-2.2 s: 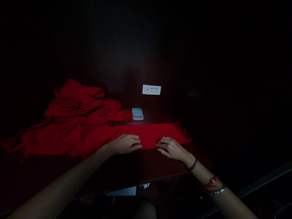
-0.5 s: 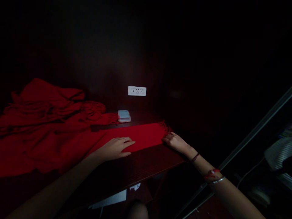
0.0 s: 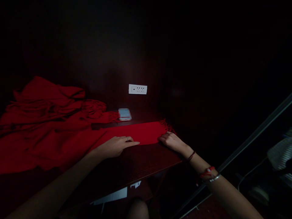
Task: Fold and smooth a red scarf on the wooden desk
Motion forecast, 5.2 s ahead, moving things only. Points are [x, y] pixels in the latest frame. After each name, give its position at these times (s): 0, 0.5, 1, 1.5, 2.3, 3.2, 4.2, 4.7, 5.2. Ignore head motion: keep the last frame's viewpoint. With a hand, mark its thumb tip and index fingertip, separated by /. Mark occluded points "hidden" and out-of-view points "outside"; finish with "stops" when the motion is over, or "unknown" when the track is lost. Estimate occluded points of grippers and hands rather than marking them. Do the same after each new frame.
left hand: [126, 147]/[139, 143] [129, 146]/[138, 143] [126, 147]/[135, 146] [141, 145]/[145, 144] [155, 143]/[156, 143] [133, 128]/[131, 123] [132, 132]/[129, 127] [132, 130]/[131, 128] [121, 142]/[121, 134]
right hand: [162, 141]/[159, 140] [166, 139]/[162, 138] [168, 138]/[166, 139] [170, 137]/[169, 139] [166, 140]/[165, 141] [156, 129]/[154, 126] [144, 138]/[142, 131] [154, 136]/[153, 128] [155, 137]/[154, 130]

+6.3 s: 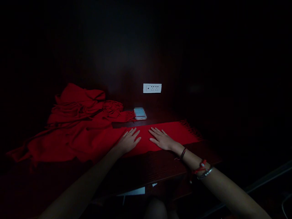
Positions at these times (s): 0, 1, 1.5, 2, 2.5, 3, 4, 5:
left hand: [140, 139]/[139, 131] [146, 151]/[154, 147] [146, 150]/[154, 147] [150, 149]/[153, 147] [151, 148]/[150, 151] [152, 150]/[149, 153] [155, 152]/[159, 142] [152, 136]/[151, 129]
right hand: [152, 137]/[151, 129] [163, 150]/[160, 145] [162, 152]/[159, 146] [163, 147]/[161, 146] [163, 148]/[164, 149] [163, 148]/[163, 149] [176, 147]/[171, 137] [172, 134]/[171, 127]

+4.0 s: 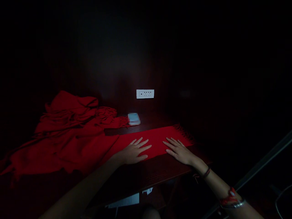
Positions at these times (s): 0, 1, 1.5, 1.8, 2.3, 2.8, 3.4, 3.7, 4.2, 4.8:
red fringed scarf: [109, 147] [108, 146] [109, 147] [110, 145] [110, 143] [118, 151] [107, 141] [118, 150] [122, 137] [127, 139]
left hand: [146, 157]/[151, 147] [144, 141]/[144, 134] [144, 141]/[144, 134] [145, 140]/[144, 134] [151, 131]/[151, 128] [142, 132]/[144, 128] [141, 132]/[143, 129] [144, 123]/[145, 120] [168, 112]/[170, 110] [177, 128]/[176, 123]
right hand: [167, 151]/[163, 142] [164, 139]/[164, 132] [169, 140]/[168, 133] [175, 140]/[175, 133] [170, 152]/[166, 147] [162, 152]/[161, 152] [156, 152]/[152, 149] [163, 143]/[157, 137] [190, 133]/[187, 130] [195, 141]/[192, 139]

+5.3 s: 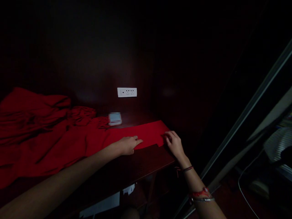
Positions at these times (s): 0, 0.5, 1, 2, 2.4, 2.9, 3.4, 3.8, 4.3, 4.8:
red fringed scarf: [97, 140] [94, 141] [95, 146] [98, 142] [100, 143] [89, 146] [92, 145] [81, 144] [84, 141] [85, 141]
left hand: [133, 151]/[143, 142] [136, 138]/[146, 134] [149, 154]/[152, 148] [143, 119]/[142, 121] [141, 124]/[138, 120] [123, 132]/[120, 128] [140, 142]/[140, 135] [115, 145]/[117, 136] [125, 130]/[124, 130] [123, 126]/[123, 127]
right hand: [167, 138]/[163, 134] [164, 142]/[161, 140] [169, 145]/[166, 144] [163, 133]/[158, 129] [164, 138]/[159, 136] [149, 135]/[152, 130] unknown

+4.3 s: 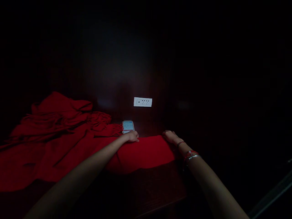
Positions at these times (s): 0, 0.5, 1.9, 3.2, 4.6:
red fringed scarf: [98, 147] [98, 148] [99, 155] [100, 151] [94, 152]
left hand: [139, 141]/[137, 141] [136, 136]/[136, 137] [149, 157]/[150, 151] [146, 149]/[149, 144] [131, 147]/[132, 149]
right hand: [164, 136]/[163, 136] [166, 133]/[165, 134] [164, 146]/[163, 139] [169, 142]/[168, 137] [146, 158]/[144, 148]

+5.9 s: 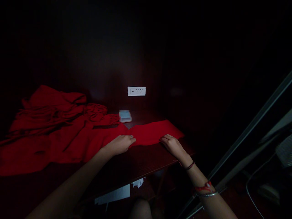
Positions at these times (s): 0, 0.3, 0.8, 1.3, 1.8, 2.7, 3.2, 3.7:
left hand: [129, 143]/[134, 143] [145, 148]/[147, 141] [150, 145]/[152, 141] [149, 142]/[151, 141] [150, 145]/[151, 143] [137, 147]/[140, 147] [121, 136]/[120, 130] [73, 156]/[80, 138]
right hand: [161, 142]/[160, 143] [161, 141]/[160, 141] [161, 139]/[161, 140] [162, 140]/[160, 138] [164, 142]/[162, 142] [157, 135]/[154, 136] [139, 131]/[140, 126] [141, 129]/[141, 125]

